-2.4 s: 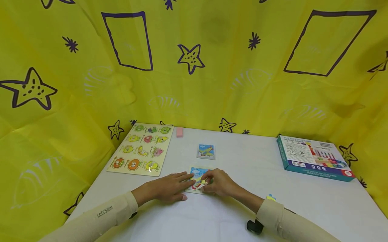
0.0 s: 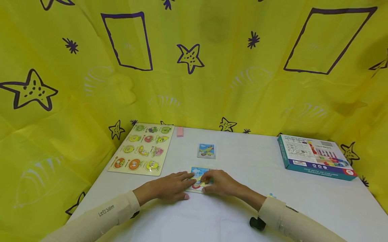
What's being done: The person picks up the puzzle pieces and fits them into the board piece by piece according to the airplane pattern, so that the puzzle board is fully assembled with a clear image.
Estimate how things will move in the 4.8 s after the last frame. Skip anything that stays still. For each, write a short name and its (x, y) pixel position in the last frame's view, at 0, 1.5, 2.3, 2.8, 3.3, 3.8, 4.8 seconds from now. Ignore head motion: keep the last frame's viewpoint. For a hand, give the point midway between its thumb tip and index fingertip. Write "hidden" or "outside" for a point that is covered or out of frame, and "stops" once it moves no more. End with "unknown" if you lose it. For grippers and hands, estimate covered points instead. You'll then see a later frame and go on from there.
blue and yellow jigsaw piece: (272, 196) (272, 196) (272, 198) (273, 198) (274, 198) (267, 199) (231, 189)
left hand: (195, 189) (203, 178) (203, 178) (203, 179) (203, 179) (203, 179) (198, 186)
right hand: (205, 187) (277, 196) (275, 199) (275, 200) (275, 200) (269, 199) (236, 193)

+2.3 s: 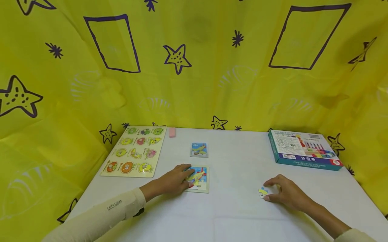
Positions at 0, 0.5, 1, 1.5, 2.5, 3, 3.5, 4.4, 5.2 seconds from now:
blue and yellow jigsaw piece: (264, 192) (265, 192) (266, 192) (258, 193) (223, 186) (208, 184) (202, 182) (201, 183) (199, 184)
left hand: (197, 177) (197, 178) (196, 178) (196, 178) (191, 185) (191, 185) unknown
right hand: (267, 194) (267, 194) (267, 194) (261, 194) (228, 190) (212, 185) (206, 182) (208, 186) (207, 187)

